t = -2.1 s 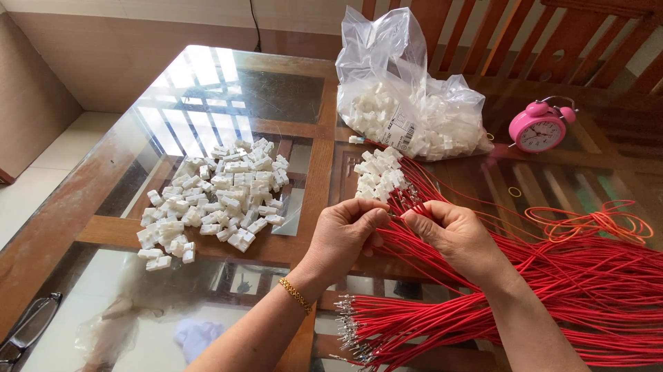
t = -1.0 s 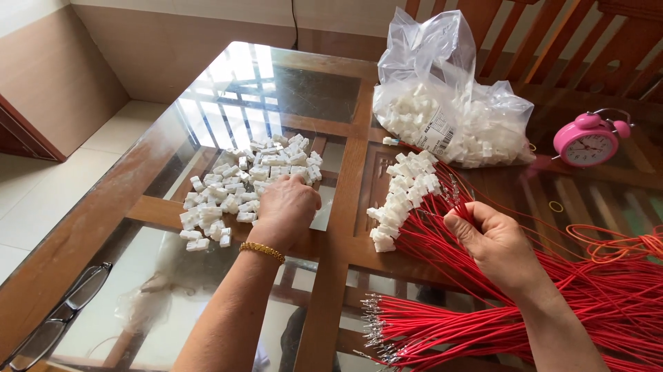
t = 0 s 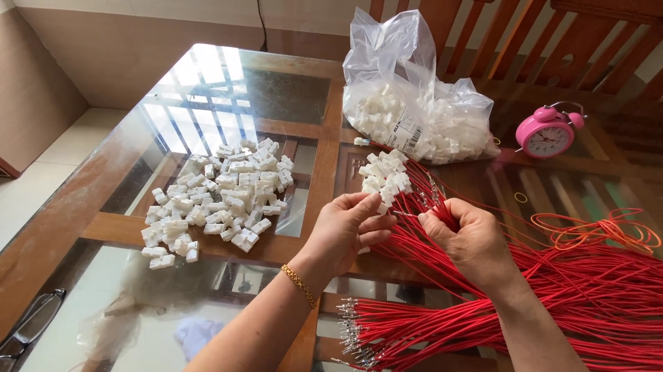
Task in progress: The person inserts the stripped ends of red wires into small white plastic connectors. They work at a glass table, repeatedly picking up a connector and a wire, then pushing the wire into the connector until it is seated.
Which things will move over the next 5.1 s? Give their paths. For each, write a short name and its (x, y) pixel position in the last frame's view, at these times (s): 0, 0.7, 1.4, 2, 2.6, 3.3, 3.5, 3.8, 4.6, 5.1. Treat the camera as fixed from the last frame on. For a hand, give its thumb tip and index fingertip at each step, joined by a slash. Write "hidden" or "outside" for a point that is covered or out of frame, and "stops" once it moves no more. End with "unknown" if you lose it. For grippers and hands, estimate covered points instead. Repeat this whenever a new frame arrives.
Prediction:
bunch of red wires: (442, 214) (440, 218) (445, 217) (443, 217) (438, 219) (439, 205) (424, 210) (420, 215) (431, 213) (440, 207)
small white plastic connector: (381, 209) (391, 212) (390, 208) (397, 214) (404, 219) (387, 200) hidden hidden hidden hidden
left hand: (378, 192)/(375, 199) (385, 197)/(383, 200) (379, 199)/(383, 197) (386, 204)/(389, 201) (394, 210)/(396, 205) (388, 202)/(386, 192) (408, 202)/(405, 190) (405, 204)/(404, 204) (395, 208)/(400, 210) (285, 199)/(292, 193)
right hand: (424, 219)/(426, 228) (421, 228)/(424, 232) (426, 227)/(426, 233) (424, 229)/(426, 233) (421, 230)/(424, 237) (425, 207)/(420, 221) (415, 218)/(413, 233) (406, 225)/(402, 232) (412, 219)/(412, 228) (422, 213)/(423, 221)

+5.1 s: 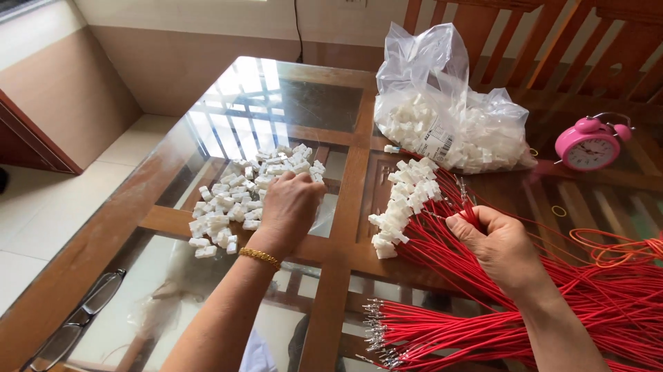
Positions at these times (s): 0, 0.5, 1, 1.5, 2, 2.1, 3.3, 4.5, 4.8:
small white plastic connector: hidden hidden hidden (358, 194) (411, 208) (410, 210) (423, 218) stops
small white plastic connector: hidden hidden (329, 204) (325, 214) (319, 225) stops
left hand: (317, 202)/(323, 197) (317, 215)/(316, 206) (329, 216)/(328, 194) (361, 201)/(360, 188) (406, 205)/(412, 196) (406, 206)/(412, 196) (415, 216)/(426, 209) stops
right hand: (449, 220)/(451, 228) (450, 220)/(450, 230) (450, 219)/(448, 227) (455, 216)/(455, 225) (453, 219)/(453, 226) (450, 220)/(451, 228) (451, 233)/(450, 233) (450, 237)/(447, 238) (449, 239)/(449, 239)

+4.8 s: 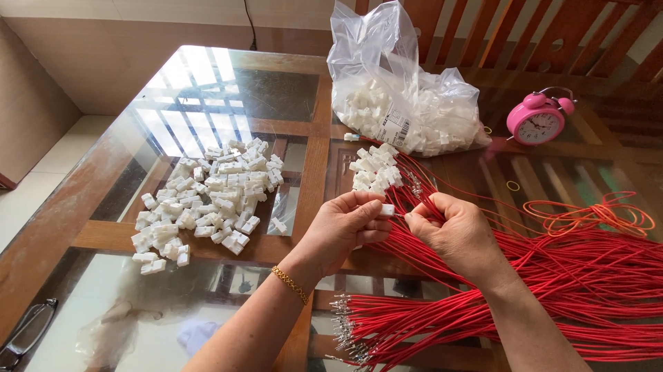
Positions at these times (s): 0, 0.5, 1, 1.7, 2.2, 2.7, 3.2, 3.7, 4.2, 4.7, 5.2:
bunch of red wires: (432, 208) (431, 209) (436, 209) (435, 195) (411, 205) (408, 208) (427, 204) (425, 208) (429, 203) (433, 201) (436, 207)
small white plastic connector: (386, 210) (392, 210) (395, 214) (377, 204) (348, 267) stops
small white plastic connector: (278, 223) (278, 223) (278, 223) (278, 223) (278, 223) (278, 223) (278, 223) (278, 223) (282, 228) (345, 207) (371, 212)
left hand: (378, 204)/(384, 200) (383, 206)/(386, 199) (387, 210)/(391, 203) (377, 202)/(375, 195) (376, 199)/(371, 183) (386, 204)/(388, 204) (384, 210)/(388, 203) (393, 209)/(390, 212) (264, 228)/(295, 222) (344, 221)/(354, 198) (366, 212)/(377, 197)
right hand: (410, 225)/(411, 226) (408, 226)/(409, 225) (413, 222)/(411, 224) (420, 194)/(412, 201) (403, 209)/(402, 217) (403, 212)/(402, 222) (405, 211)/(406, 210) (403, 215)/(405, 214) (410, 209)/(415, 219) (410, 209)/(412, 213) (405, 214)/(408, 215)

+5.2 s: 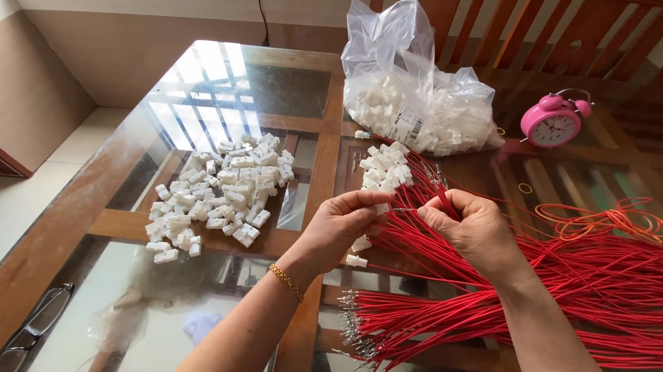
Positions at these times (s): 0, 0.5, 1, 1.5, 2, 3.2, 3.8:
bunch of red wires: (448, 206) (449, 206) (450, 204) (442, 208) (439, 211) (433, 200) (412, 216)
small white plastic connector: (381, 209) (390, 210) (391, 209) (396, 213) (396, 215) (378, 205) hidden
left hand: (377, 209)/(388, 194) (381, 212)/(383, 192) (383, 210)/(383, 193) (388, 213)/(386, 196) (389, 215)/(386, 199) (376, 205)/(375, 194) (390, 204)/(392, 204)
right hand: (416, 212)/(419, 214) (420, 217)/(421, 217) (423, 218)/(424, 218) (420, 223)/(418, 223) (417, 226)/(416, 229) (419, 209)/(415, 215) (400, 224)/(397, 235)

